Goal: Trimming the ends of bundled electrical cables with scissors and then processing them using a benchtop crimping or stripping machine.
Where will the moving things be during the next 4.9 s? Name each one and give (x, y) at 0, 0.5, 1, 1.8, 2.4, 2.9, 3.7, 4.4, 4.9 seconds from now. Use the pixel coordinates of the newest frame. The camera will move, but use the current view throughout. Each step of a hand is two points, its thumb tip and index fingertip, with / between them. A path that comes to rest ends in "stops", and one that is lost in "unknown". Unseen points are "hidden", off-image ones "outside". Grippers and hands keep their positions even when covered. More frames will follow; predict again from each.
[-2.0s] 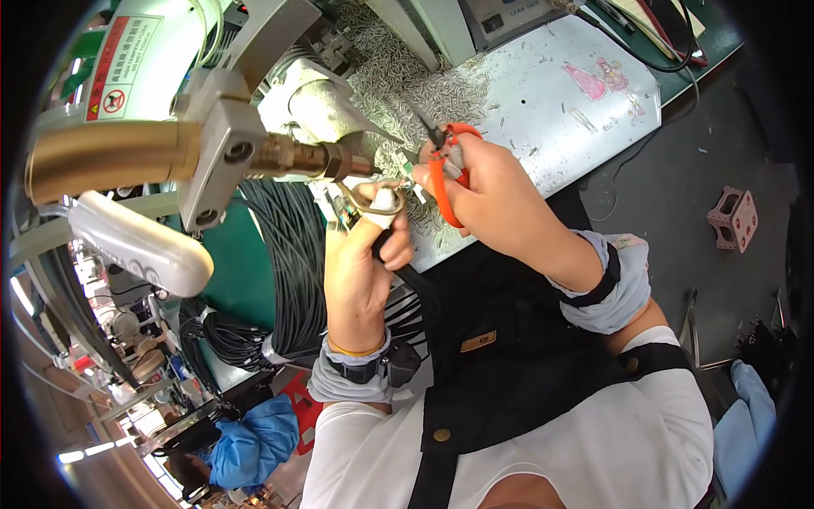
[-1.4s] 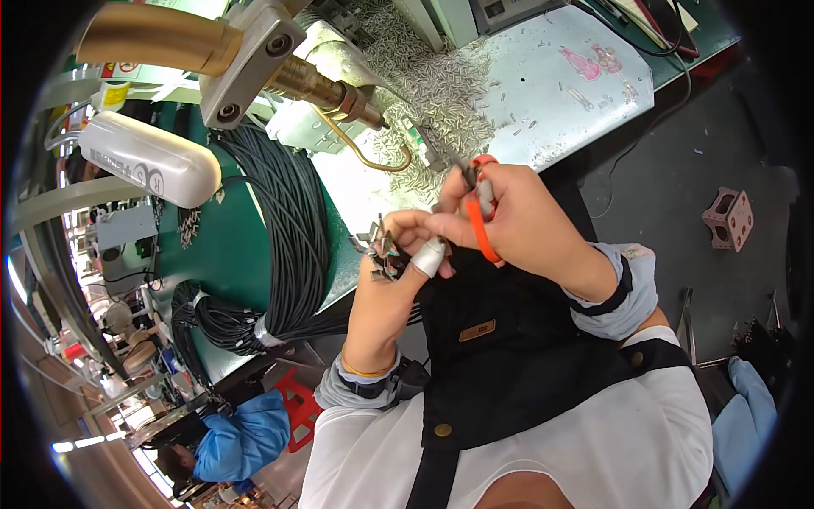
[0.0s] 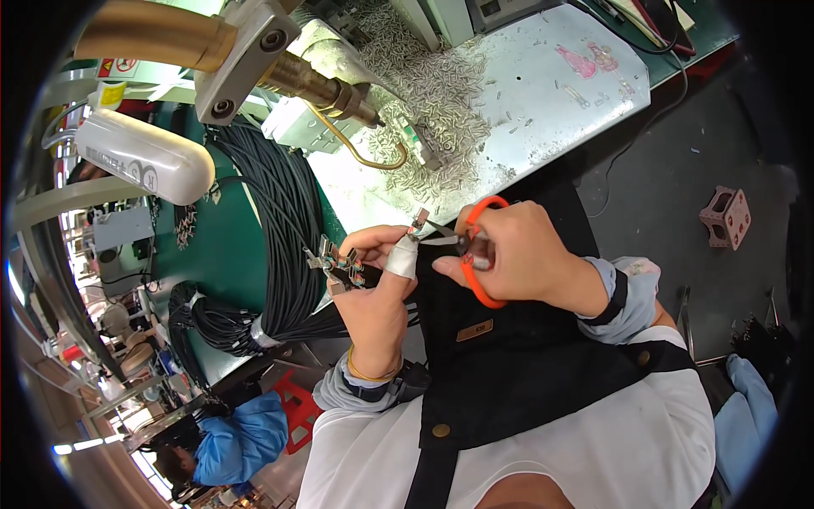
orange-handled scissors: (473, 244) (460, 244) (441, 115) (432, 119) (484, 169) (487, 200) (489, 253) (489, 246) (479, 245)
bunch of black cables with metal connectors: (348, 263) (346, 244) (350, 167) (344, 168) (360, 232) (361, 234) (367, 265) (407, 287) (355, 267)
left hand: (411, 246)/(396, 235) (405, 222)/(395, 211) (385, 154)/(387, 150) (382, 158)/(383, 152) (403, 237)/(407, 206) (409, 234)/(419, 211) (423, 234)/(413, 226) (435, 248)/(422, 231) (421, 245)/(405, 227)
right hand: (450, 259)/(468, 237) (433, 263)/(460, 264) (426, 128)/(442, 141) (419, 132)/(439, 140) (443, 180)/(451, 205) (454, 199)/(456, 210) (449, 229)/(446, 212) (451, 227)/(451, 219) (452, 261)/(476, 243)

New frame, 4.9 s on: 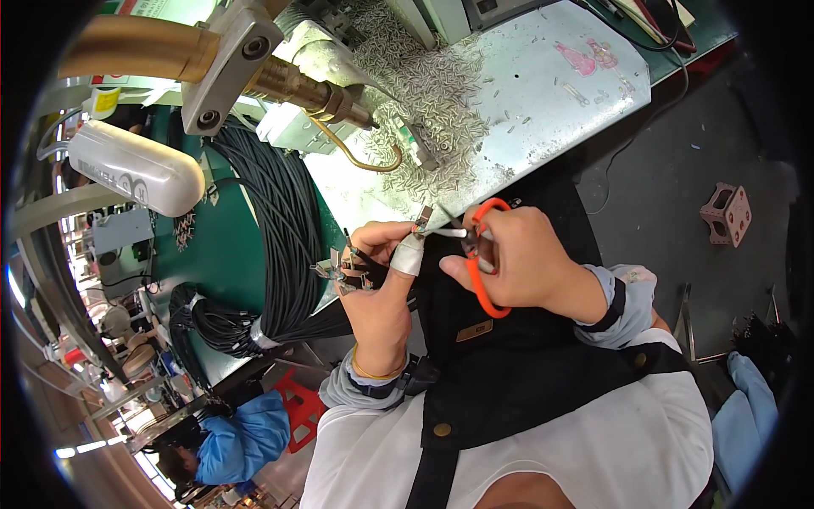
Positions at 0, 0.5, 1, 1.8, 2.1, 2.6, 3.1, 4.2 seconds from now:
orange-handled scissors: (477, 246) (482, 234) (430, 117) (458, 141) (453, 230) (482, 250) (472, 205) (429, 112)
bunch of black cables with metal connectors: (352, 270) (338, 207) (341, 166) (339, 195) (391, 255) (362, 274) (359, 260) (339, 171)
left hand: (418, 247)/(402, 229) (391, 205)/(386, 192) (378, 155)/(374, 153) (392, 195)/(394, 178) (428, 233)/(429, 206) (415, 241)/(399, 227) (417, 235)/(401, 219) (380, 155)/(378, 151)
right hand: (449, 262)/(474, 244) (458, 243)/(479, 249) (414, 135)/(428, 141) (430, 152)/(440, 154) (442, 195)/(447, 177) (441, 220)/(445, 203) (435, 214)/(438, 215) (415, 130)/(428, 138)

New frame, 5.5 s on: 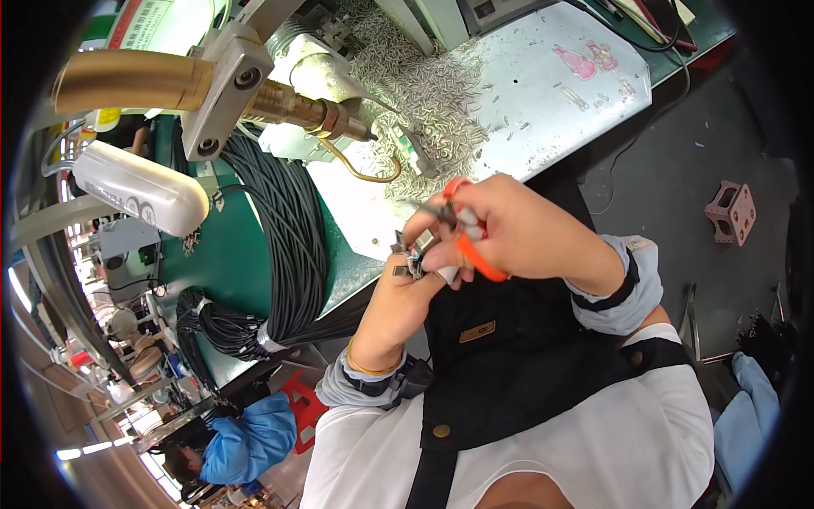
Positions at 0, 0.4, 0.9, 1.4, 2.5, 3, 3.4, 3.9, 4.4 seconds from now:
orange-handled scissors: (462, 225) (494, 231) (492, 260) (491, 247) (429, 123) (429, 129) (463, 151) (479, 216) (471, 235)
bunch of black cables with metal connectors: (413, 257) (381, 262) (367, 264) (355, 283) (343, 181) (340, 186) (343, 215) (416, 262) (425, 268)
left hand: (446, 252)/(457, 236) (432, 254)/(435, 231) (429, 258)/(421, 235) (421, 259)/(403, 242) (382, 163)/(384, 161) (380, 170)/(377, 173) (388, 193)/(394, 187) (452, 257)/(458, 239) (463, 294)/(477, 251)
right hand: (442, 233)/(438, 216) (448, 216)/(443, 192) (458, 242)/(450, 229) (452, 256)/(472, 245) (413, 139)/(429, 149) (412, 142)/(431, 149) (432, 161)/(449, 168) (428, 234)/(425, 232) (446, 258)/(452, 268)

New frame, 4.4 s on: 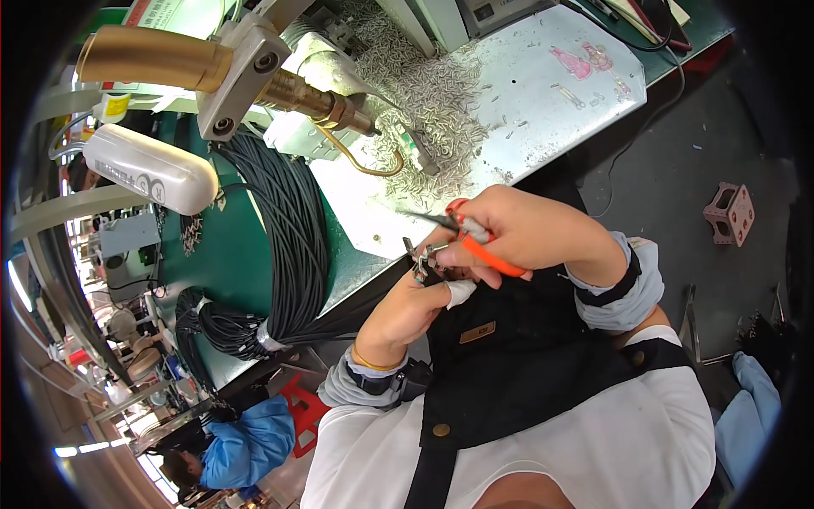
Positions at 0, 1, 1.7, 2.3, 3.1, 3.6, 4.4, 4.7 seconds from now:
orange-handled scissors: (471, 232) (493, 256) (477, 254) (486, 197) (429, 134) (471, 158) (476, 190) (500, 246)
bunch of black cables with metal connectors: (426, 265) (358, 265) (347, 280) (339, 197) (342, 183) (341, 216) (434, 239) (379, 249)
left hand: (463, 291)/(477, 248) (424, 261)/(417, 244) (414, 256)/(399, 240) (391, 179)/(388, 171) (382, 166)/(378, 164) (389, 203)/(396, 189) (448, 254)/(457, 238) (420, 246)/(427, 226)
right hand: (447, 254)/(453, 264) (459, 252)/(450, 236) (453, 261)/(481, 252) (446, 197)/(468, 209) (419, 144)/(445, 149) (439, 170)/(454, 171) (440, 207)/(435, 200) (451, 203)/(443, 178)

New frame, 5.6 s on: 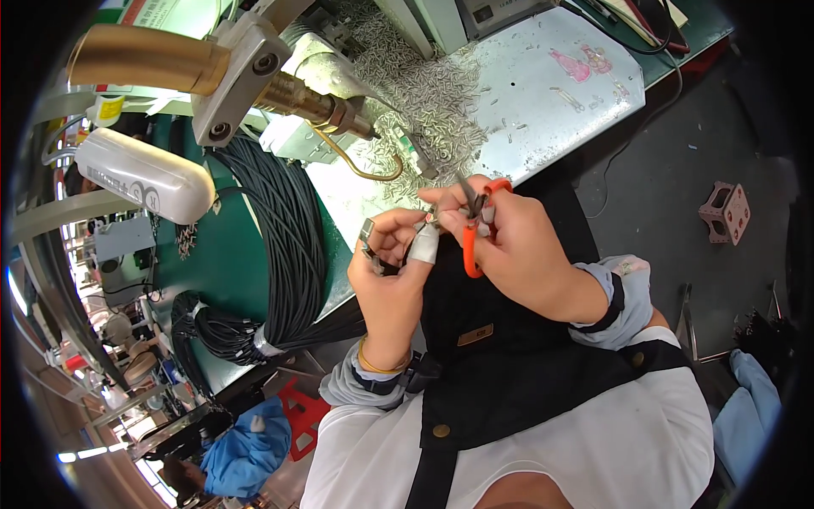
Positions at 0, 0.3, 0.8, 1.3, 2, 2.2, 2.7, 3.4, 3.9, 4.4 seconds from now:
orange-handled scissors: (477, 220) (490, 230) (464, 244) (429, 128) (432, 134) (457, 149) (463, 217) (488, 208) (486, 226) (462, 249)
bunch of black cables with metal connectors: (379, 260) (361, 266) (359, 250) (345, 181) (339, 182) (345, 205) (395, 253) (384, 272) (376, 268) (366, 257)
left hand: (428, 239)/(415, 222) (415, 242)/(403, 227) (408, 224)/(400, 213) (384, 165)/(383, 159) (384, 172)/(383, 162) (384, 192)/(389, 180) (425, 248)/(430, 226) (422, 246)/(408, 229) (421, 239)/(408, 222) (409, 223)/(401, 210)
right hand: (451, 223)/(454, 205) (458, 239)/(477, 228) (444, 262)/(477, 253) (419, 141)/(442, 140) (417, 147)/(435, 144) (436, 156)/(449, 150) (448, 225)/(438, 192) (442, 225)/(443, 222) (438, 235)/(453, 226) (441, 265)/(472, 258)

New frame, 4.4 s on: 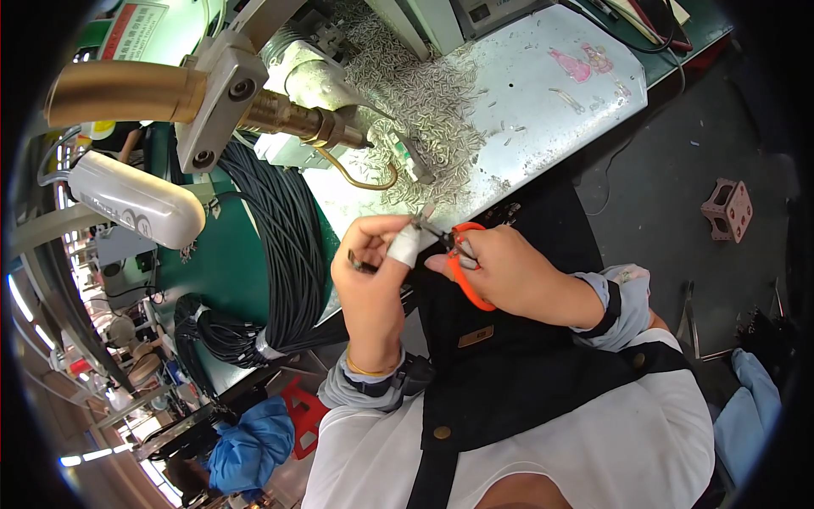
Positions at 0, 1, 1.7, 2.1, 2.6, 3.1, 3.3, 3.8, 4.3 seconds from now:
orange-handled scissors: (460, 255) (427, 134) (447, 260) (470, 266) (491, 223) (494, 242) (477, 258) (473, 249) (427, 131)
bunch of black cables with metal connectors: (362, 265) (383, 243) (407, 246) (420, 248) (402, 261) (421, 240) (419, 241) (411, 217) (382, 245)
left hand: (405, 231)/(398, 217) (379, 174)/(375, 172) (420, 240)/(430, 225) (418, 257)/(411, 229) (420, 256)/(395, 226) (424, 255)/(412, 235) (418, 258)/(405, 236) (404, 227)/(396, 211) (376, 173)/(372, 168)
right hand: (439, 271)/(471, 263) (415, 147)/(433, 155) (454, 233)/(446, 214) (462, 233)/(443, 221) (442, 239)/(443, 229) (442, 243)/(448, 239) (448, 270)/(469, 252) (445, 263)/(469, 254) (410, 146)/(433, 157)

